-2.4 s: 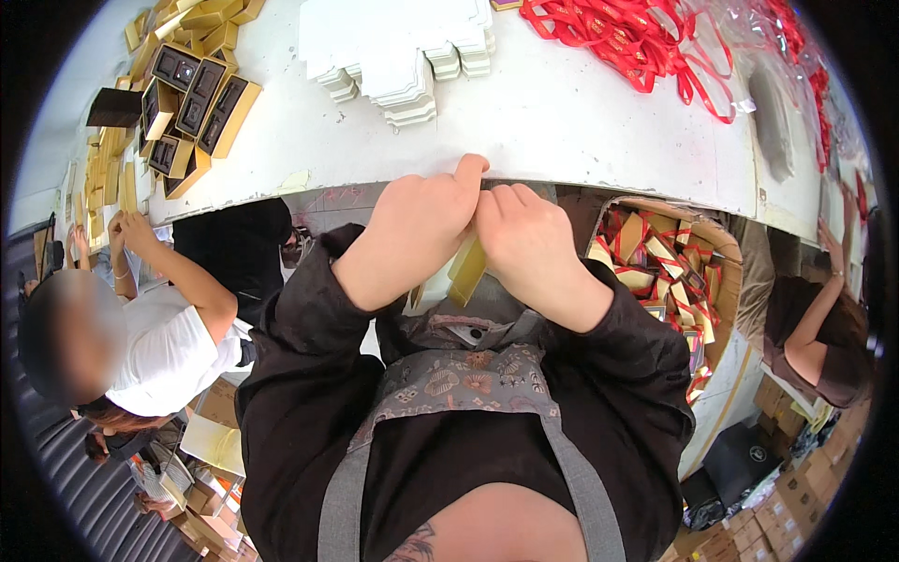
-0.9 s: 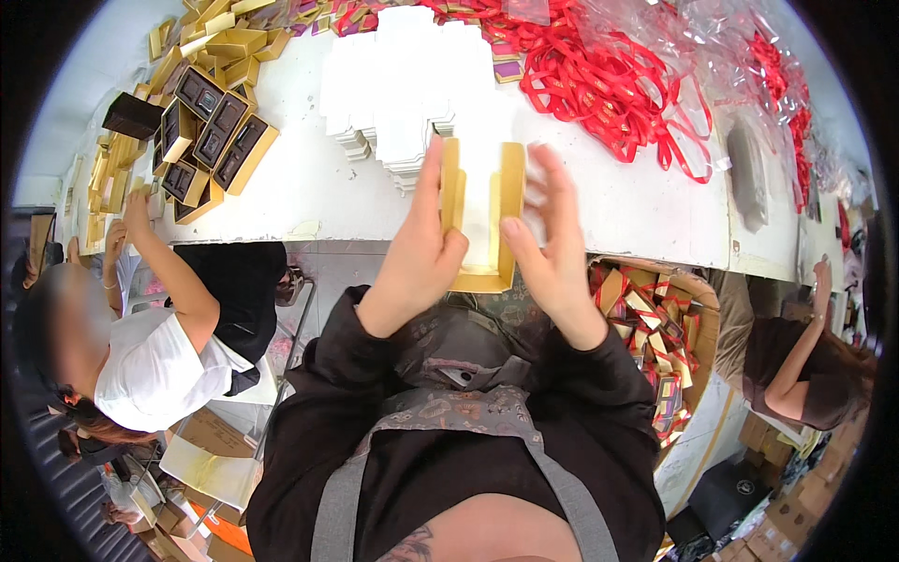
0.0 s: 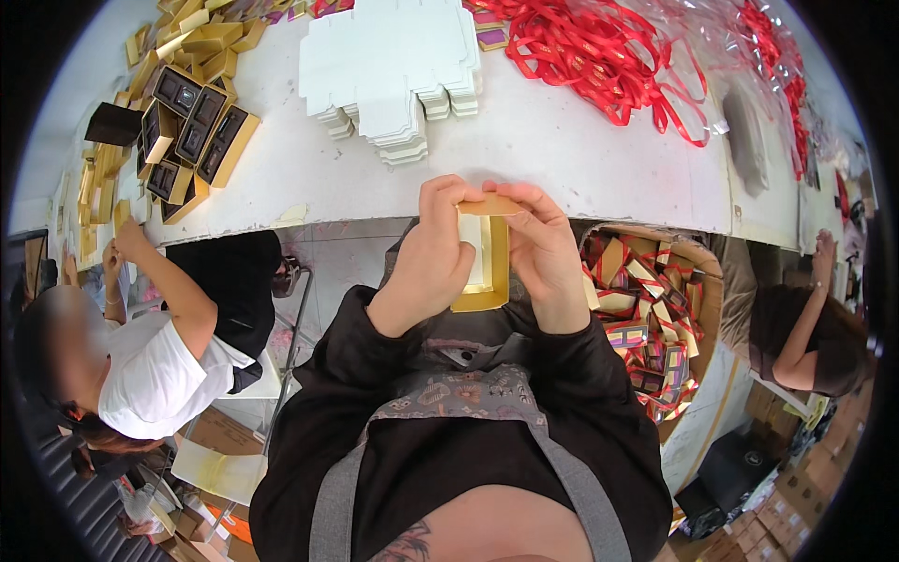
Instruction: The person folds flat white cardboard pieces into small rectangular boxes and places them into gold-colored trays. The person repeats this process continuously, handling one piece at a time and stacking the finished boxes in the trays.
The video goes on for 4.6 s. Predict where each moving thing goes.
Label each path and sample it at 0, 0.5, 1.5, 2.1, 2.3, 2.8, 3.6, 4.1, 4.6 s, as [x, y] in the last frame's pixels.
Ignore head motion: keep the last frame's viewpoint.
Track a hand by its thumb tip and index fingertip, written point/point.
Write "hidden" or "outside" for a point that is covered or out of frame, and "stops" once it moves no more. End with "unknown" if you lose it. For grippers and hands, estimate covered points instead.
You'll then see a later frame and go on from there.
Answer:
white and gold cardboard box: [480, 257] [476, 274] [466, 231] [474, 257] [469, 273] [473, 273] hidden hidden hidden
white and gold cardboard box: [388, 56] [388, 56] [388, 56] [388, 56] [388, 56] [388, 56] [406, 39] [431, 163] [459, 201]
left hand: [450, 242]/[468, 190] [459, 254]/[473, 212] [440, 185]/[457, 155] [449, 219]/[454, 190] [448, 233]/[454, 195] [463, 235]/[451, 163] [316, 105]/[293, 83] [381, 206]/[389, 151] [427, 210]/[400, 155]
right hand: [511, 206]/[505, 194] [486, 245]/[493, 225] [495, 202]/[502, 160] [485, 209]/[481, 186] [484, 225]/[480, 206] [478, 214]/[466, 196] [469, 45]/[487, 57] [499, 209]/[500, 209] [508, 243]/[489, 192]

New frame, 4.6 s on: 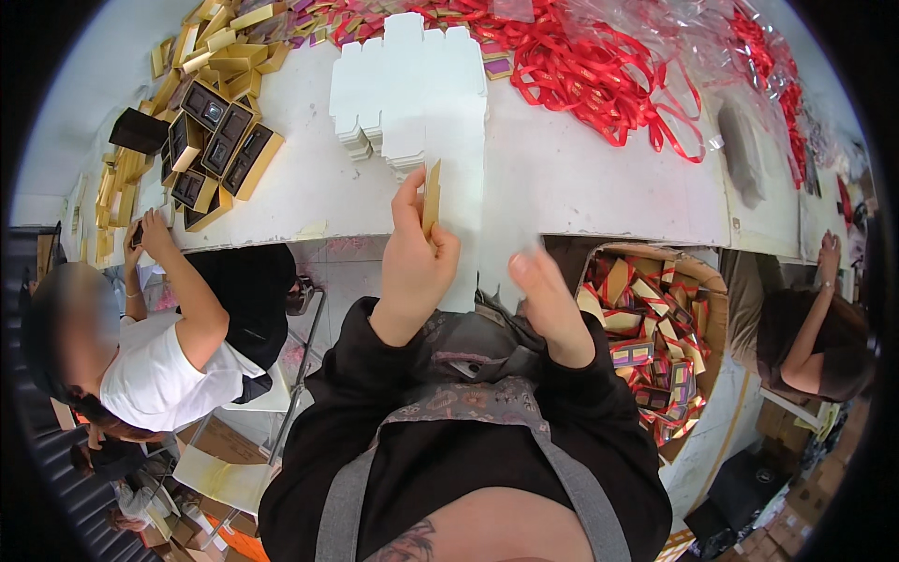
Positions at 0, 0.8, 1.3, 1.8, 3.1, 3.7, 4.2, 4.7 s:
white and gold cardboard box: [466, 218] [511, 214] [484, 216] [469, 277] [477, 285] [474, 284] [481, 284] [483, 211]
left hand: [437, 226]/[413, 175] [498, 259]/[484, 189] [453, 235]/[446, 155] [453, 260]/[465, 218] [461, 274]/[477, 234] [465, 232]/[476, 205] [460, 222]/[478, 171] [426, 220]/[442, 171]
right hand: [510, 254]/[494, 209] [512, 217]/[527, 191] [510, 231]/[524, 179] [497, 242]/[494, 227] [495, 259]/[499, 231] [494, 245]/[491, 225] [491, 236]/[486, 226] [501, 259]/[497, 243]

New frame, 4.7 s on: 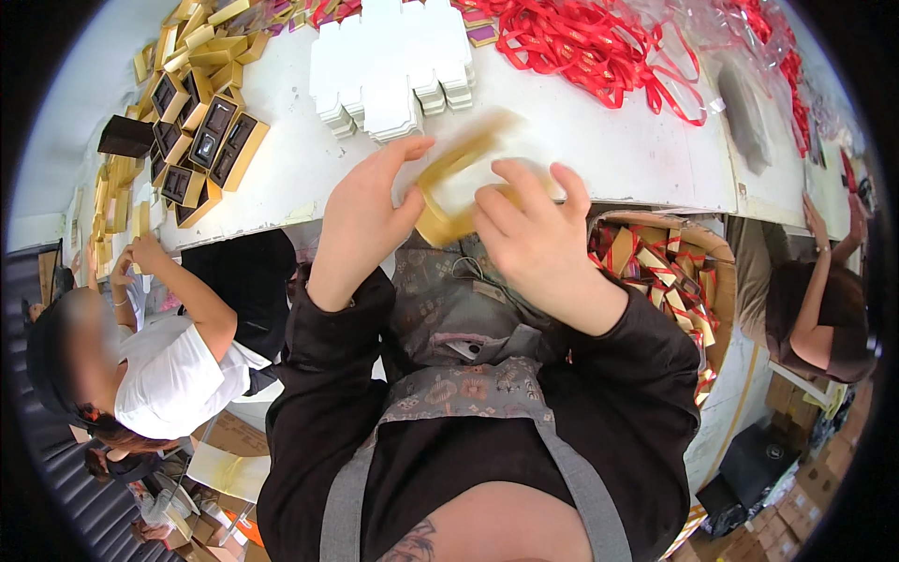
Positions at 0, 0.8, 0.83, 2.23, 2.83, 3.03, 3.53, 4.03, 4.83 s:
white and gold cardboard box: [471, 180] [499, 244] [506, 244] [494, 318] [494, 335] [494, 338] [242, 35] hidden hidden
white and gold cardboard box: [388, 53] [388, 53] [388, 53] [388, 53] [388, 53] [388, 53] [388, 53] [388, 53] [409, 26]
left hand: [414, 194]/[427, 143] [482, 219]/[489, 180] [489, 217]/[496, 181] [480, 290]/[488, 273] [486, 288]/[486, 277] [487, 283]/[498, 266] [214, 37]/outside [375, 120]/[317, 86] [394, 115]/[313, 88]
right hand: [495, 230]/[489, 213] [516, 191]/[505, 182] [521, 192]/[512, 181] [518, 291]/[507, 274] [516, 300]/[515, 287] [512, 302]/[511, 292] [602, 281]/[615, 245] [803, 169]/[775, 133] [495, 6]/[514, 4]

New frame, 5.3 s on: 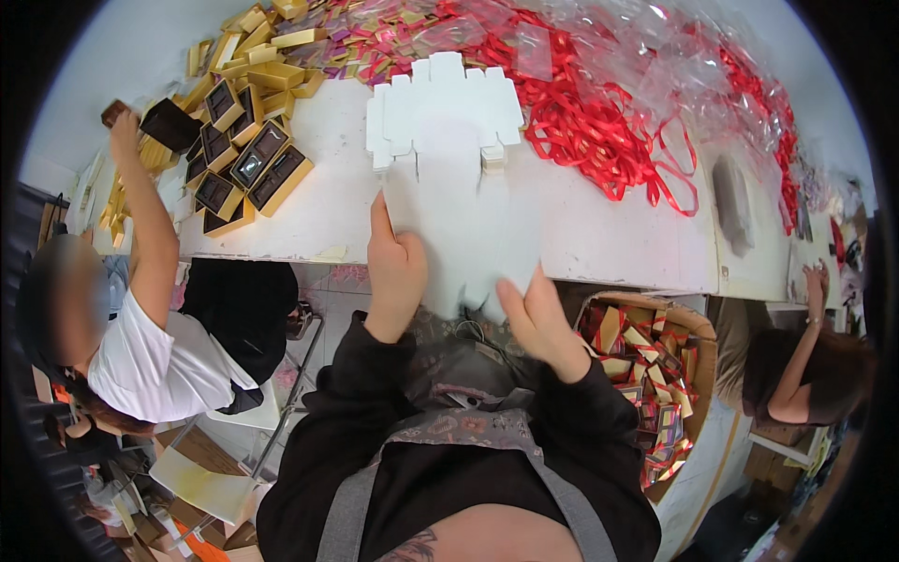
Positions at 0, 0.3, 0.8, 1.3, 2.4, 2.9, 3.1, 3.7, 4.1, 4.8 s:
white and gold cardboard box: [461, 225] [477, 242] [497, 262] [492, 266] [479, 361] [478, 365] [477, 366] [473, 358] [478, 290] [491, 334]
left hand: [411, 235]/[389, 188] [454, 237]/[432, 192] [475, 294]/[465, 258] [461, 280]/[457, 212] [463, 341]/[482, 308] [473, 343]/[494, 314] [470, 327]/[491, 304] [450, 306]/[468, 273] [437, 291]/[454, 243] [473, 318]/[484, 285]
right hand: [502, 280]/[507, 233] [496, 313]/[513, 253] [511, 274]/[518, 250] [517, 290]/[547, 234] [502, 337]/[501, 337] [491, 335]/[501, 313] [497, 336]/[500, 319] [479, 334]/[470, 302] [496, 339]/[496, 331] [516, 310]/[504, 285]

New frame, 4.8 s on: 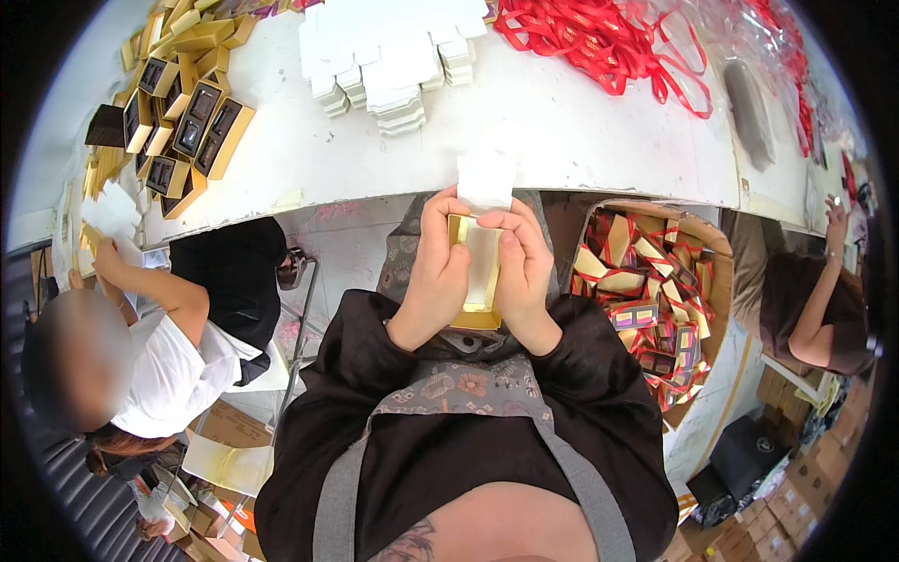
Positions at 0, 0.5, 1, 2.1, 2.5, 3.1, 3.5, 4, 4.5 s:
white and gold cardboard box: [479, 264] [477, 266] [477, 271] [477, 290] [475, 288] [368, 226] hidden hidden hidden
white and gold cardboard box: [402, 28] [402, 28] [402, 28] [402, 28] [402, 28] [402, 28] [397, 24] [397, 6] [396, 100]
left hand: [457, 247]/[463, 206] [460, 244]/[447, 199] [465, 250]/[463, 206] [480, 257]/[499, 229] [473, 236]/[487, 200] [323, 178]/[354, 152] [314, 120]/[303, 94] [317, 135]/[294, 114] [269, 173]/[346, 102]
right hand: [507, 232]/[488, 204] [501, 244]/[510, 215] [495, 256]/[496, 214] [498, 263]/[503, 245] [501, 255]/[499, 241] [440, 200]/[423, 156] [467, 10]/[478, 2] outside [525, 92]/[525, 88]

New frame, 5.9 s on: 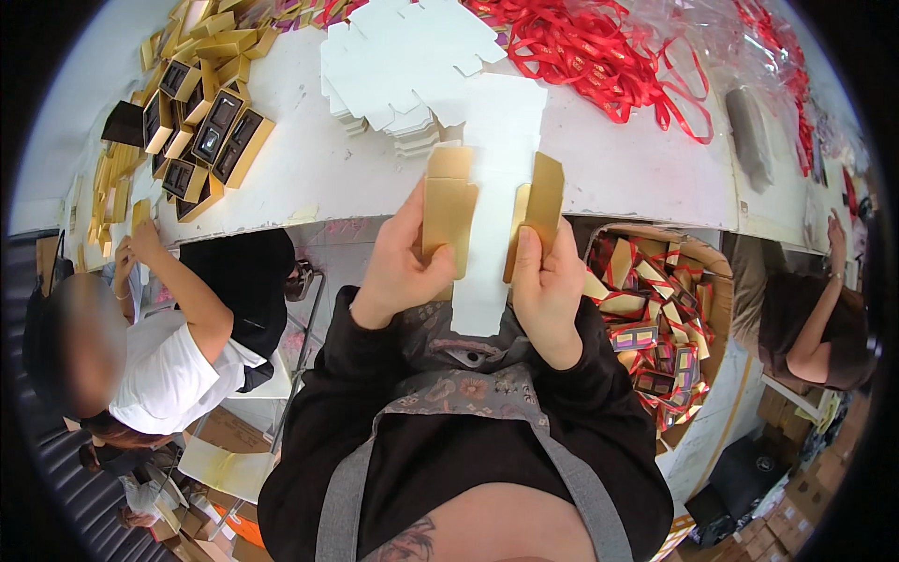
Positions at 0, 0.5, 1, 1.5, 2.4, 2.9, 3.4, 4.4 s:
white and gold cardboard box: [492, 211] [488, 223] [478, 279] [476, 292] [465, 307] [473, 286] [462, 212] [484, 276]
left hand: [440, 244]/[436, 160] [454, 244]/[438, 159] [458, 265]/[470, 221] [458, 257]/[477, 223] [464, 261]/[484, 231] [446, 226]/[458, 191] [436, 227]/[422, 149] [473, 247]/[470, 220]
right hand: [519, 232]/[524, 203] [516, 238]/[545, 182] [500, 244]/[491, 228] [499, 248]/[504, 240] [500, 275]/[496, 254] [478, 256]/[478, 219] [511, 240]/[498, 220] [507, 235]/[499, 221]

